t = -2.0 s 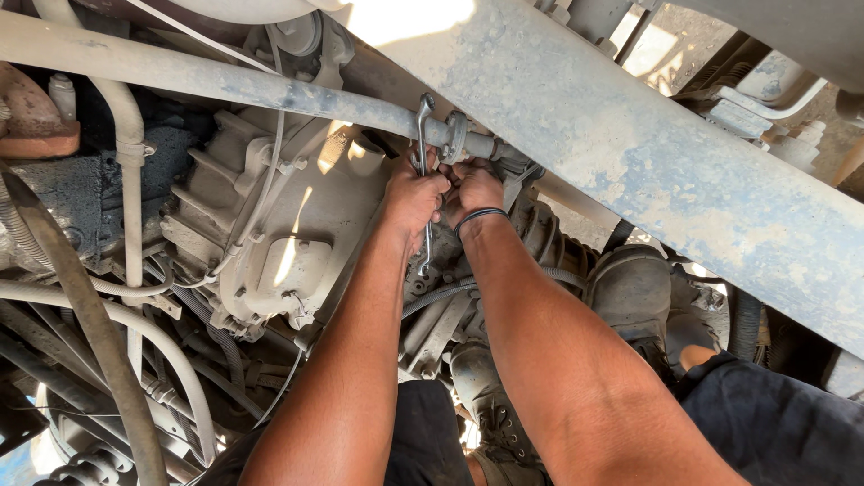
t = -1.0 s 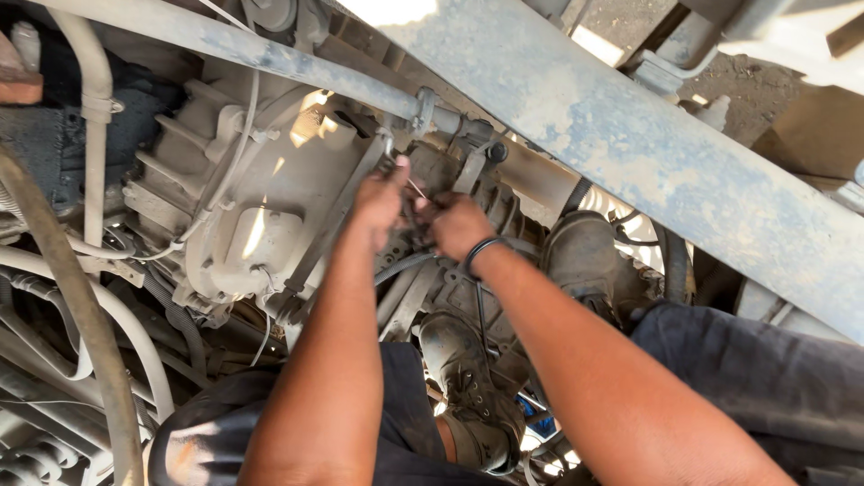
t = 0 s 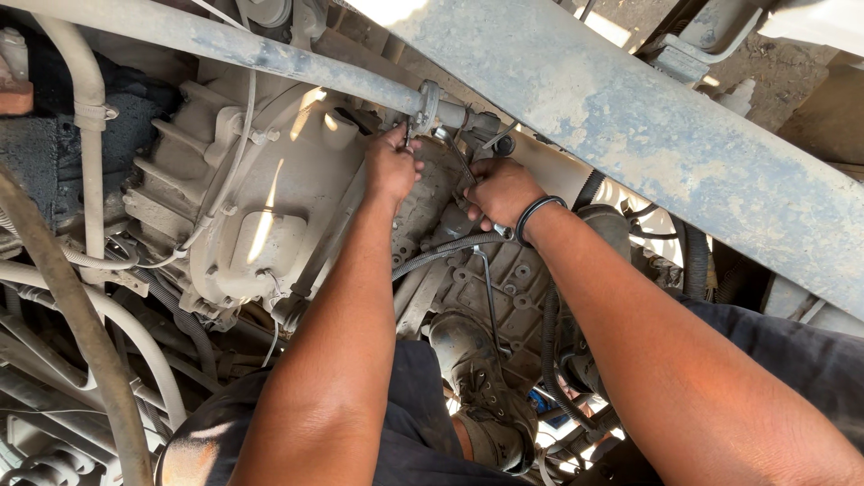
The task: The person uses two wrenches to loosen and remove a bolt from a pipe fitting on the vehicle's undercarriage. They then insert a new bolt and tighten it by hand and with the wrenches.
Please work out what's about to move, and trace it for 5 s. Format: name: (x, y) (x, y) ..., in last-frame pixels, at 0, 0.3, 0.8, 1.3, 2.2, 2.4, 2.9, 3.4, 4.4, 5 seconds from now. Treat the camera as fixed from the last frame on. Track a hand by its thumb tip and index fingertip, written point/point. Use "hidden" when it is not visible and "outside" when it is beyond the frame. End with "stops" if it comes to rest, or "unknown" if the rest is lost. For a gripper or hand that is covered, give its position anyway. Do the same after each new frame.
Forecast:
long silver ring wrench: (474, 182) (469, 172) (454, 183) (461, 156) (428, 191) (430, 183) (432, 192) (458, 162) (436, 182) (449, 173)
left hand: (409, 149)/(406, 122) (405, 144)/(404, 118) (408, 139)/(410, 122) (405, 148)/(402, 114) (413, 135)/(422, 129) (407, 136)/(411, 119) (412, 138)/(415, 129) (408, 136)/(407, 112) (410, 134)/(417, 122) (400, 137)/(406, 115)
right hand: (464, 191)/(461, 185) (463, 181)/(459, 169) (452, 208)/(456, 202) (450, 162)/(457, 176) (423, 203)/(434, 202) (423, 186)/(428, 195) (422, 204)/(435, 201) (444, 163)/(452, 181) (425, 186)/(434, 198) (434, 164)/(433, 178)

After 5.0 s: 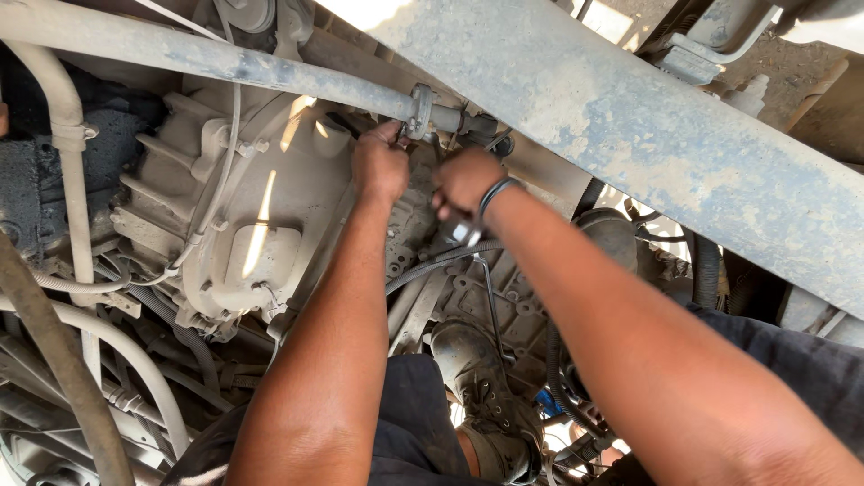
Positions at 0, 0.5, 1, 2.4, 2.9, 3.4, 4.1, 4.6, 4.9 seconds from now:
long silver ring wrench: (448, 184) (429, 201) (442, 173) (430, 207) (448, 167) (430, 205) (437, 194) (418, 219) (439, 189)
left hand: (397, 147)/(402, 124) (408, 147)/(411, 140) (400, 149)/(407, 124) (412, 150)/(408, 144) (397, 153)/(402, 127) (401, 144)/(405, 135) (397, 154)/(403, 127) (415, 152)/(416, 148) (394, 162)/(398, 129)
right hand: (433, 175)/(432, 190) (422, 208)/(433, 203) (429, 170)/(432, 191) (421, 207)/(442, 187) (430, 161)/(426, 175) (419, 208)/(432, 201) (426, 189)/(417, 205) (405, 235)/(422, 225) (432, 197)/(436, 208)

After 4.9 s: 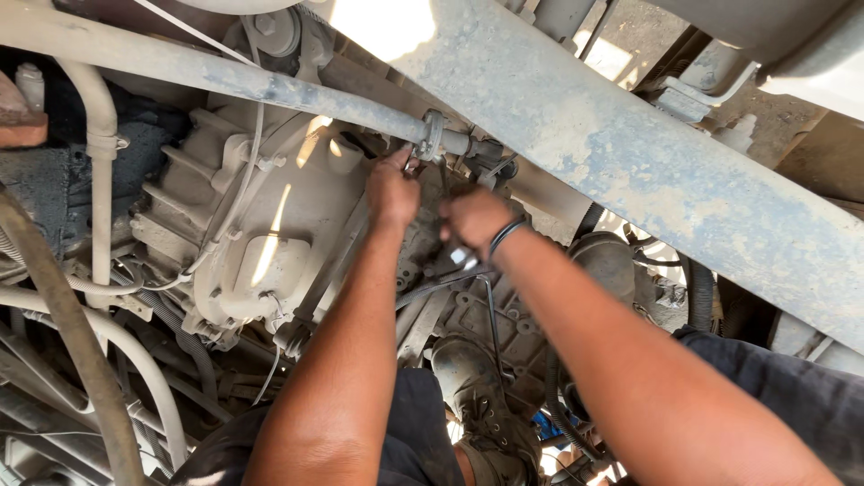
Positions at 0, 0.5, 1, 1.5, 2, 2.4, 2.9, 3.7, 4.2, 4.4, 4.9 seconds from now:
long silver ring wrench: (450, 205) (438, 228) (465, 193) (445, 218) (460, 195) (453, 228) (445, 213) (459, 193) (452, 223) (468, 193) (460, 224)
small silver wrench: (410, 163) (420, 161) (412, 162) (425, 150) (419, 157) (418, 157) (418, 163) (415, 161) (420, 156) (418, 162) (425, 155)
left hand: (407, 178)/(412, 146) (426, 169)/(422, 159) (408, 175)/(413, 154) (425, 164)/(423, 159) (416, 167)/(419, 145) (418, 167)/(416, 149) (417, 170)/(422, 158) (411, 171)/(421, 151) (421, 162)/(424, 153) (415, 170)/(423, 144) (426, 165)/(428, 156)
right hand: (443, 212)/(446, 224) (436, 242)/(450, 227) (454, 195)/(449, 205) (445, 242)/(456, 217) (440, 217)/(448, 219) (444, 238)/(455, 220) (434, 226)/(439, 212) (450, 199)/(455, 205) (446, 231)/(450, 223) (453, 197)/(454, 210) (451, 243)/(463, 218)

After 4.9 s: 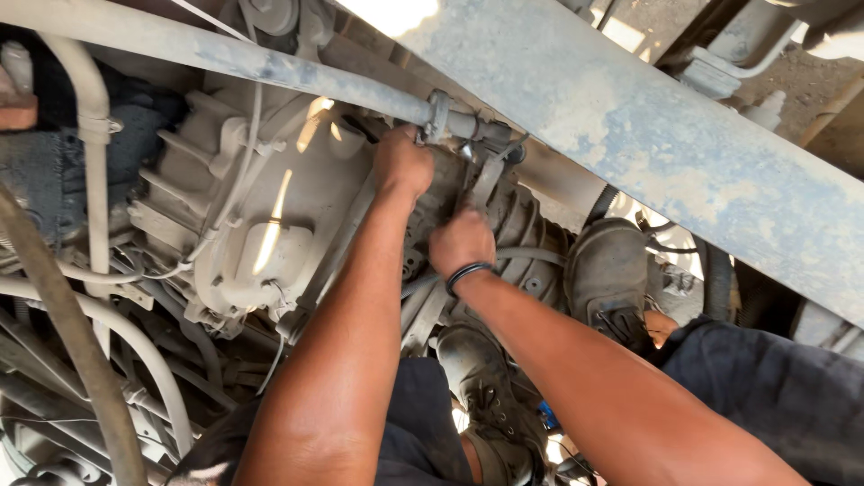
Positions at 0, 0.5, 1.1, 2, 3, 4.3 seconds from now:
long silver ring wrench: (456, 209) (441, 204) (456, 174) (455, 185) (439, 207) (451, 189)
right hand: (447, 229)/(459, 203) (438, 214)/(451, 178) (444, 182)/(451, 196) (445, 189)/(457, 195) (438, 212)/(453, 197) (442, 205)/(446, 207)

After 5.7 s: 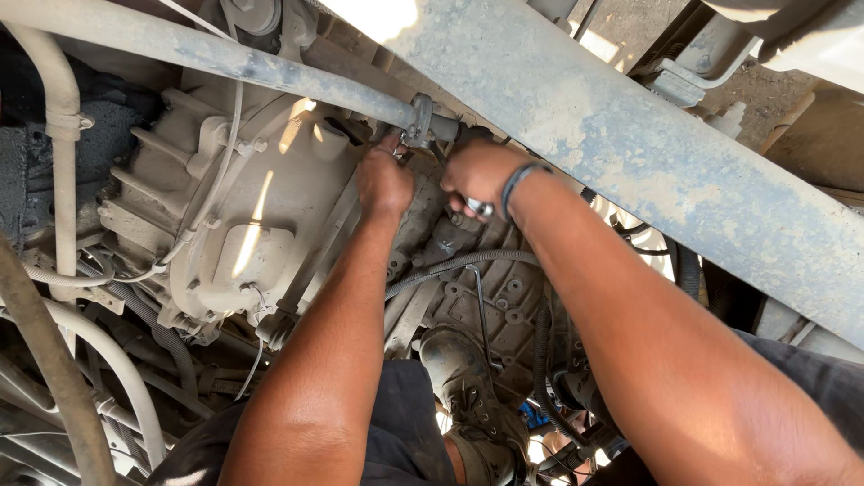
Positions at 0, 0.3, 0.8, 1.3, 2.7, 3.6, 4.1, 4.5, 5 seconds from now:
long silver ring wrench: (456, 175) (438, 201) (439, 205) (428, 210) (461, 176) (459, 186) (434, 216) (433, 209) (436, 215)
left hand: (399, 171)/(398, 138) (406, 161)/(400, 136) (401, 159)/(400, 139) (409, 157)/(403, 145) (402, 163)/(404, 133) (402, 163)/(402, 133) (416, 154)/(410, 153) (410, 155)/(400, 136) (410, 158)/(402, 139)
right hand: (442, 182)/(448, 198) (434, 218)/(450, 200) (437, 216)/(436, 202) (429, 233)/(448, 198) (445, 183)/(444, 196) (450, 195)/(452, 200) (430, 251)/(449, 201) (430, 238)/(431, 211) (431, 242)/(431, 212)

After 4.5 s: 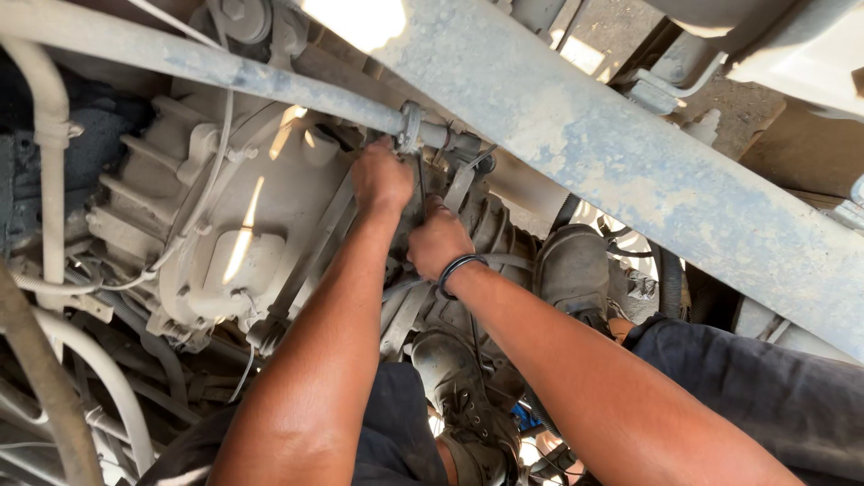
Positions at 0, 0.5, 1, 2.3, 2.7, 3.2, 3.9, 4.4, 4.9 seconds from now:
long silver ring wrench: (424, 213) (427, 220) (447, 177) (421, 217) (427, 215) (437, 202) (416, 219) (437, 203) (423, 222)
left hand: (401, 161)/(391, 142) (401, 163)/(394, 145) (391, 168)/(397, 140) (403, 159)/(396, 154) (406, 162)/(396, 151) (395, 168)/(396, 149) (405, 161)/(399, 161) (393, 163)/(396, 146) (404, 163)/(398, 159)
right hand: (421, 242)/(422, 215) (422, 246)/(422, 217) (439, 187)/(438, 193) (419, 247)/(435, 207) (431, 232)/(431, 209) (433, 216)/(430, 217) (408, 247)/(432, 215) (423, 214)/(422, 218) (417, 244)/(432, 216)

